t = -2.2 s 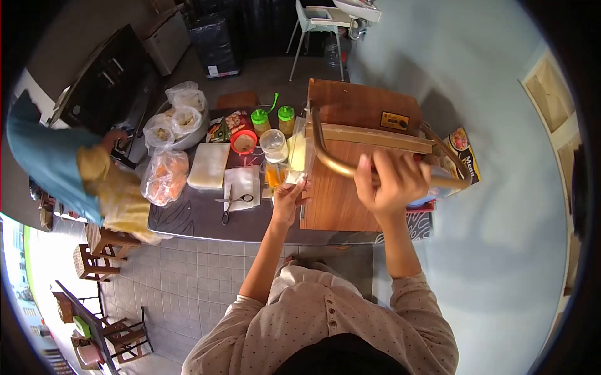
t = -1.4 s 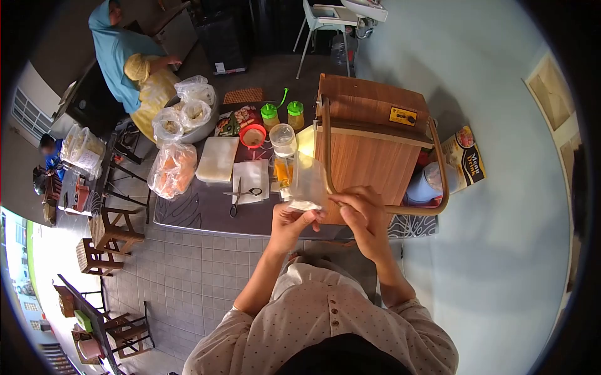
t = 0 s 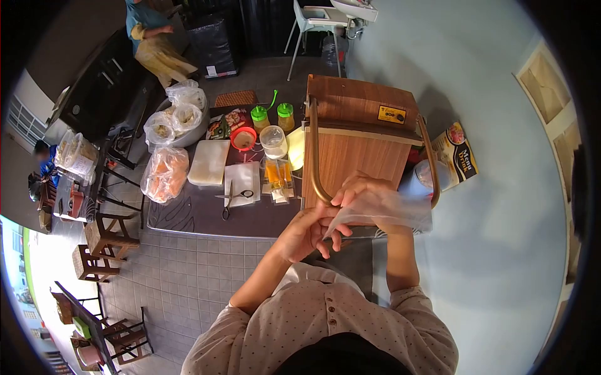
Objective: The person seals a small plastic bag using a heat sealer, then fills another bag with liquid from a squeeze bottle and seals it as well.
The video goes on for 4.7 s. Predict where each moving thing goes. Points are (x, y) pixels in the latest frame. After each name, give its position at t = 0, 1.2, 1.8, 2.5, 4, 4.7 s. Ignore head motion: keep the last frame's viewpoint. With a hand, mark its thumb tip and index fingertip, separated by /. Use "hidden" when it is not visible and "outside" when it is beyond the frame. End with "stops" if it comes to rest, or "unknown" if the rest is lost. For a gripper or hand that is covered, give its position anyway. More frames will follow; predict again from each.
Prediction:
small clear plastic bag with white powder: (377, 214) (363, 195) (366, 181) (370, 181) (334, 225) (267, 155)
left hand: (320, 203)/(347, 211) (335, 215)/(336, 203) (338, 220)/(340, 211) (336, 219)/(338, 205) (316, 218)/(320, 213) (278, 162)/(278, 169)
right hand: (349, 208)/(346, 205) (350, 201)/(351, 192) (349, 205)/(349, 194) (353, 208)/(357, 182) (398, 184)/(404, 171) (421, 141)/(423, 136)

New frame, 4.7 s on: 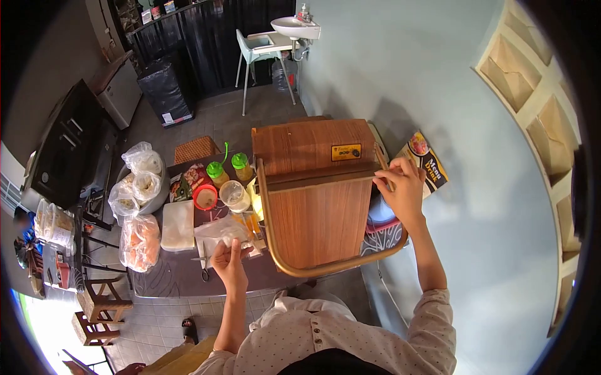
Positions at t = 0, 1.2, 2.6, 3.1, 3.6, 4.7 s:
small clear plastic bag with white powder: (224, 234) (228, 220) (232, 227) (234, 226) (233, 204) (230, 206)
left hand: (235, 239)/(238, 246) (238, 221)/(241, 230) (241, 224)/(242, 233) (243, 225)/(245, 223) (246, 216)/(249, 218) (248, 224)/(249, 221)
right hand: (379, 182)/(381, 176) (360, 158)/(366, 153) stops

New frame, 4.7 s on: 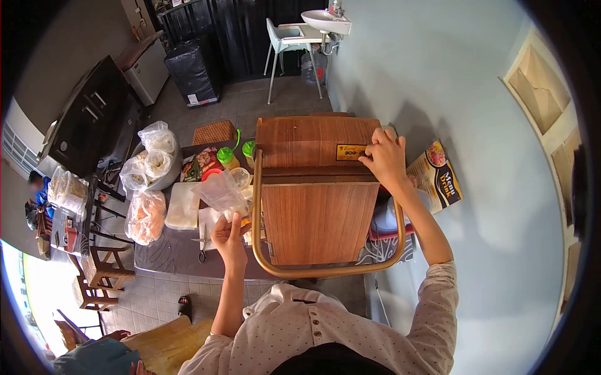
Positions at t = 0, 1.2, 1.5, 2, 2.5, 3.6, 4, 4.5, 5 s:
small clear plastic bag with white powder: (222, 194) (218, 199) (216, 200) (220, 206) (248, 242) (273, 240) (286, 236) (240, 244) (276, 206)
gold U-shaped heat sealer handle: (334, 272) (334, 272) (334, 272) (334, 272) (334, 272) (334, 272) (334, 272) (329, 247) (326, 91)
left hand: (237, 213)/(238, 211) (231, 220)/(233, 213) (229, 222)/(232, 216) (231, 228)/(233, 222) (241, 269)/(246, 261) (263, 280)/(269, 276) (270, 281)/(275, 284) (238, 268)/(242, 271) (273, 232)/(277, 234)
right hand: (363, 159)/(370, 156) (363, 160)/(369, 156) (364, 161)/(369, 156) (372, 172)/(381, 163) (246, 267)/(248, 248) (263, 275)/(269, 266) (274, 272)/(280, 261) (314, 272)/(324, 257) (317, 103)/(323, 87)

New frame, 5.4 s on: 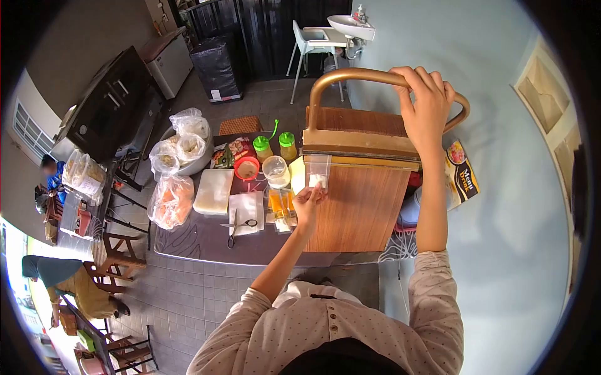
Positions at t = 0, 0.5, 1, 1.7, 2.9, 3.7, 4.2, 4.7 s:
small clear plastic bag with white powder: (318, 172) (322, 174) (322, 162) (325, 161) (327, 163) (327, 147) stops
gold U-shaped heat sealer handle: (394, 79) (394, 80) (395, 89) (396, 99) (394, 138) (386, 210) (385, 224) (378, 237)
left hand: (319, 185)/(321, 191) (321, 188)/(324, 194) (323, 176)/(325, 184) stops
right hand: (401, 83)/(395, 74) (399, 82)/(395, 76) (398, 92)/(399, 86) (397, 103)/(400, 98) (398, 143)/(402, 136) (387, 204)/(391, 203) (380, 219)/(383, 216) (368, 233)/(374, 231)

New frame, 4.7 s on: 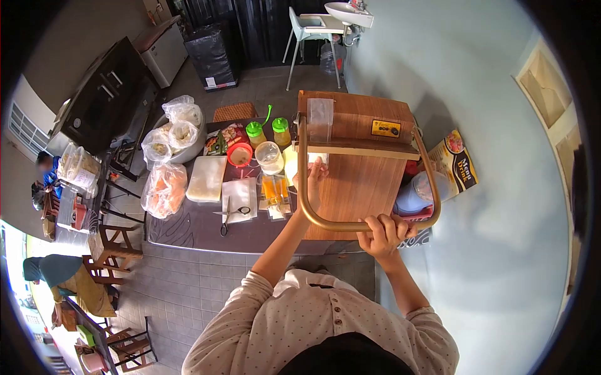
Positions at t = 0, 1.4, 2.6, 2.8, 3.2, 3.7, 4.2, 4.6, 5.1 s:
small clear plastic bag with white powder: (319, 131) (319, 130) (318, 130) (318, 130) (318, 130) (318, 130) (319, 131) (320, 130) (318, 150)
gold U-shaped heat sealer handle: (372, 226) (369, 233) (364, 237) (364, 237) (364, 236) (365, 236) (365, 234) (379, 209) (386, 73)
left hand: (318, 160)/(320, 167) (318, 160)/(321, 168) (293, 223)/(306, 228) (283, 229)/(308, 228) (271, 227)/(307, 227) (308, 174)/(312, 175) (310, 161)/(317, 163) (310, 160)/(315, 164) (309, 157)/(311, 157)
right hand: (361, 221)/(368, 219) (359, 226)/(364, 224) (349, 233)/(359, 229) (346, 236)/(355, 225) (331, 232)/(339, 229) (329, 232)/(339, 228) (328, 231)/(339, 229) (334, 217)/(356, 197) (339, 81)/(368, 66)

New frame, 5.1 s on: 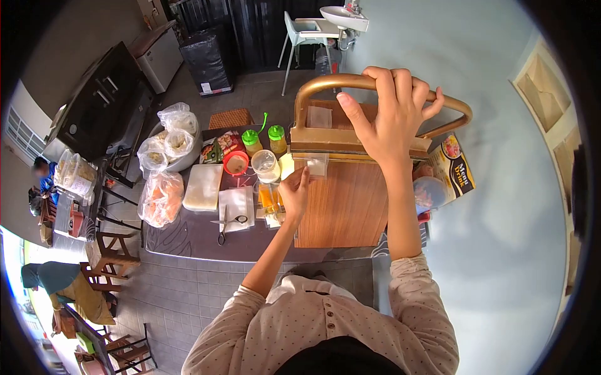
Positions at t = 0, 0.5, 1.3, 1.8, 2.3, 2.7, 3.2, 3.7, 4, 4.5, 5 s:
small clear plastic bag with white powder: (316, 160) (315, 167) (244, 203) (309, 223) (332, 229) (337, 229) (310, 228) (188, 200) (166, 198) (173, 174) (178, 155)
gold U-shaped heat sealer handle: (385, 84) (385, 89) (377, 228) (362, 241) stops
left hand: (306, 168)/(308, 167) (307, 175)/(312, 176) (236, 221)/(239, 214) (281, 242)/(288, 232) (293, 255)/(298, 249) (300, 255)/(305, 249) (284, 256)/(290, 250) (190, 227)/(194, 223) (173, 213)/(178, 195) (176, 165)/(181, 165) (186, 151)/(188, 149)
right hand: (338, 95)/(367, 79) (338, 98)/(368, 83) (330, 233)/(352, 227) (328, 253)/(329, 239) (320, 254)/(321, 246) (330, 248)/(330, 244) (309, 242)/(308, 234) (200, 207)/(200, 206) (183, 213)/(185, 208) (187, 198)/(189, 203) (219, 175)/(223, 171)

